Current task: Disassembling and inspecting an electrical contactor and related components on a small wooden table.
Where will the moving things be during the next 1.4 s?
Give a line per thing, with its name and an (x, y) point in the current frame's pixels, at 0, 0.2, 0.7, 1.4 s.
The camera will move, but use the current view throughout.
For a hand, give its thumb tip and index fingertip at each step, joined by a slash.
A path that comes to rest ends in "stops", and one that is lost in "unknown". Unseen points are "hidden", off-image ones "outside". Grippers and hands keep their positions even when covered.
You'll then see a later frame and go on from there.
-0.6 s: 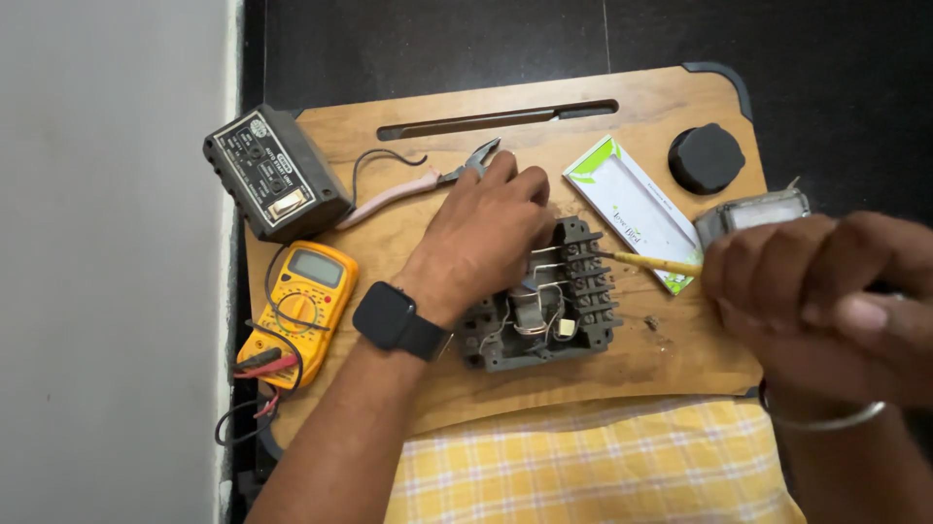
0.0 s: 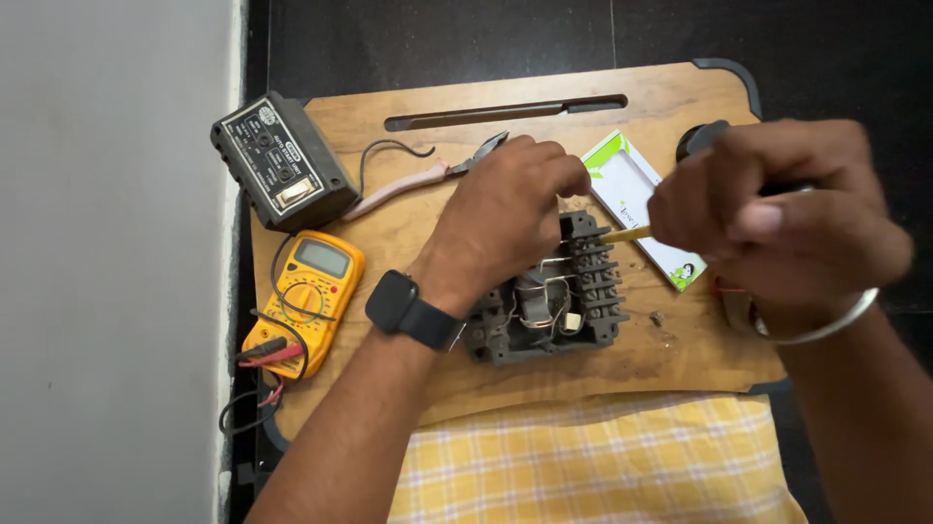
screwdriver with green handle and yellow shaft: (649, 231) (619, 233) (604, 235) (659, 234)
left hand: (549, 196)/(578, 192) (554, 179)/(581, 169) (573, 187)/(589, 176) (674, 262)/(659, 220)
right hand: (752, 226)/(769, 243) (690, 223)/(722, 238) (656, 212)/(677, 225) (491, 209)/(466, 179)

